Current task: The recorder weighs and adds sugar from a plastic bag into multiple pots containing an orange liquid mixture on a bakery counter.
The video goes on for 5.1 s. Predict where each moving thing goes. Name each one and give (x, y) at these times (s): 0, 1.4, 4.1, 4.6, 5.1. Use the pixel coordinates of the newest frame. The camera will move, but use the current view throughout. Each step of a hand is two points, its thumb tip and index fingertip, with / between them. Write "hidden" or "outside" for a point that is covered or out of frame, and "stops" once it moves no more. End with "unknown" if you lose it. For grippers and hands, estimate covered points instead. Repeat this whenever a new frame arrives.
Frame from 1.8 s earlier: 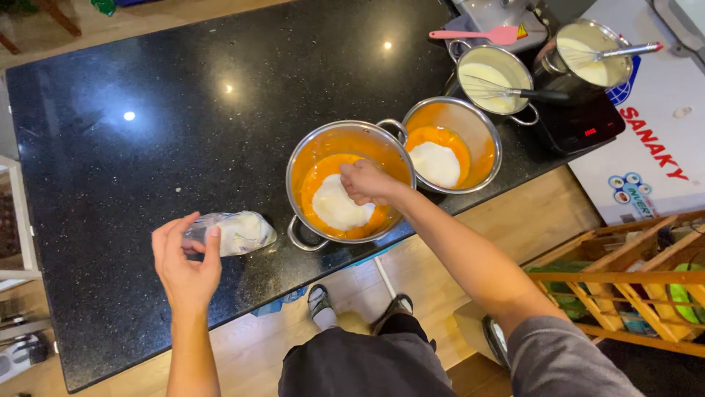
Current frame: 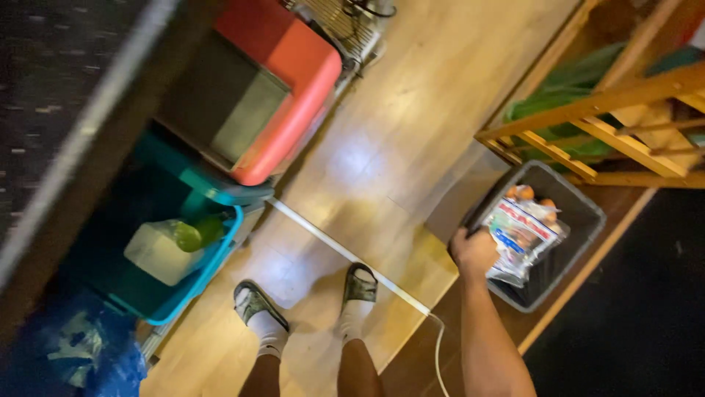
dark gray trash bin: (533, 235) (378, 231) stops
right hand: (456, 224)/(474, 234) (294, 248)/(297, 229) (386, 249)/(378, 258) (369, 267)/(381, 252) outside

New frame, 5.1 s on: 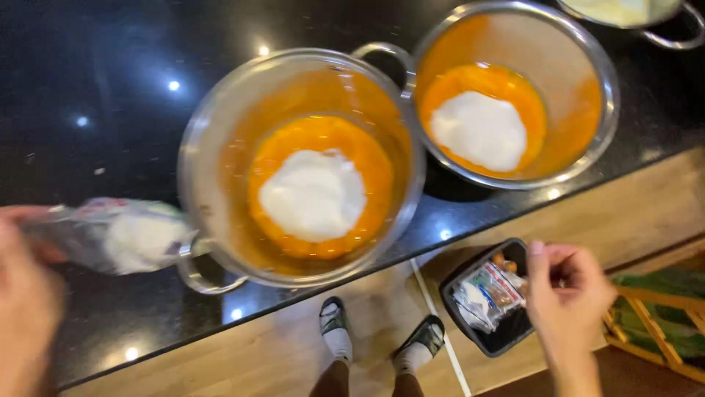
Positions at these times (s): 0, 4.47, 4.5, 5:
partly filled clear sugar bag: (116, 236) (91, 244) (96, 245) hidden
left hand: outside/(32, 226) (2, 242)/outside (5, 242)/outside unknown
right hand: (536, 245)/(537, 257) (475, 297)/(471, 311) (477, 296)/(473, 313) (482, 302)/(489, 308)

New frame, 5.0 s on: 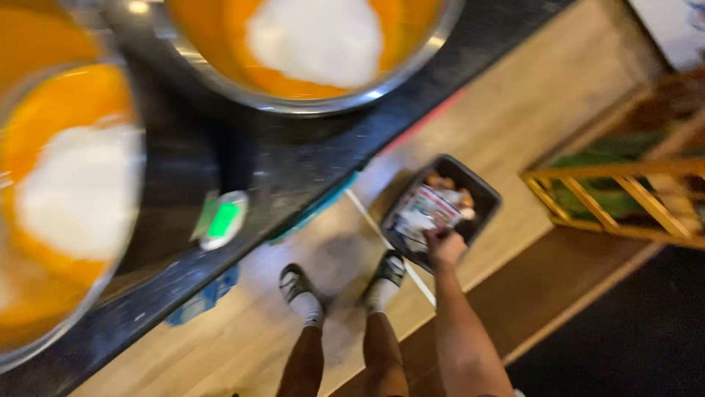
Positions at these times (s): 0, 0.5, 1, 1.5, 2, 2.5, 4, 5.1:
flat printed sugar bag: (425, 217) (425, 217) (425, 217) (422, 228) (416, 230) (414, 237) (477, 255) (490, 245)
small green cup: hidden hidden (327, 181) (327, 181) (327, 181) (317, 182) (447, 232) (448, 226)
right hand: (427, 231)/(436, 235) (456, 226)/(449, 224) (514, 232)/(470, 221) (458, 235)/(469, 232) (447, 236)/(458, 229) (436, 242)/(445, 227) (518, 260)/(515, 246) (522, 251)/(529, 230)

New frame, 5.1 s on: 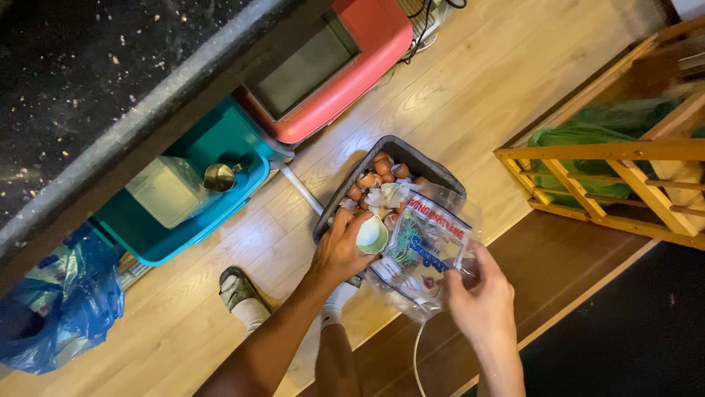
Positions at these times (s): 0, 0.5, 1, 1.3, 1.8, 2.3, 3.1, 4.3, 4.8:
flat printed sugar bag: (424, 254) (402, 226) (364, 213) stops
small green cup: (371, 235) (308, 234) (148, 199) (185, 183) (201, 189) (204, 177) (209, 156) stops
left hand: (376, 252)/(369, 213) (326, 253)/(298, 216) (169, 204)/(124, 190) (199, 190)/(165, 176) (217, 198)/(181, 192) (201, 143)/(178, 135) (374, 218)/(376, 213) (431, 243)/(433, 214) (375, 206)/(372, 200)
right hand: (450, 273)/(463, 243) (420, 237)/(422, 229) (380, 236)/(387, 238) (372, 235)/(372, 235) (359, 238)/(364, 234) (369, 222)/(372, 224) (406, 231)/(384, 212) (378, 235)/(390, 210) (388, 249)/(392, 221)

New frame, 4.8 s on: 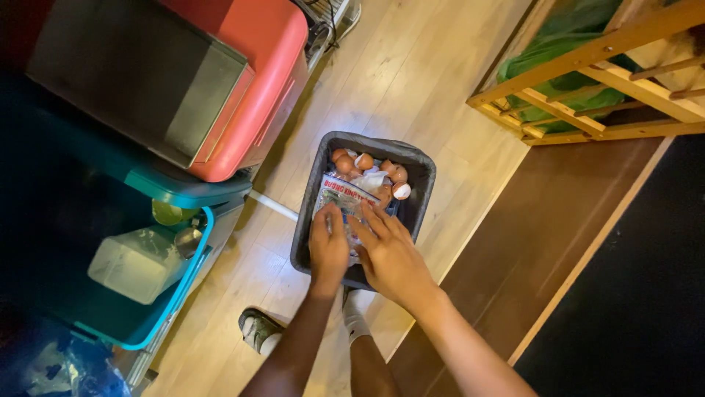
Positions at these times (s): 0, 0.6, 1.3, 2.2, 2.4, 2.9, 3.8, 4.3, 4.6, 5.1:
dark gray trash bin: (363, 210) (363, 210) (385, 206) (487, 206) stops
left hand: (335, 211)/(333, 205) (327, 228)/(322, 220) (320, 245)/(317, 239) (362, 279)/(349, 267) (306, 276)/(301, 270) outside unknown
right hand: (359, 255)/(353, 223) (360, 242)/(361, 229) (427, 230)/(438, 227) (469, 233)/(499, 224) (460, 238)/(483, 207) (280, 322)/(288, 280) unknown

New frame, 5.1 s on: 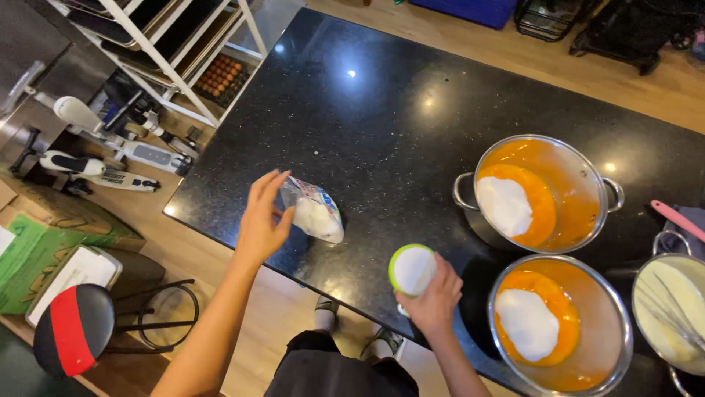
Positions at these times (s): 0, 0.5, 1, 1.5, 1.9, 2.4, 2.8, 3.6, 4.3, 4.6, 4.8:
partly filled clear sugar bag: (313, 210) (327, 229) (380, 389) (408, 313) (428, 261) hidden hidden hidden hidden hidden hidden
green and white digital scale: (413, 273) (395, 246) (422, 283) hidden hidden hidden hidden hidden hidden hidden hidden
left hand: (287, 204)/(280, 173) (308, 224)/(306, 223) (381, 396)/(373, 392) (415, 325)/(406, 323) (409, 250)/(402, 246) outside outside outside outside outside outside
right hand: (396, 294)/(435, 254) (377, 276)/(382, 273) outside outside outside outside outside outside outside outside outside

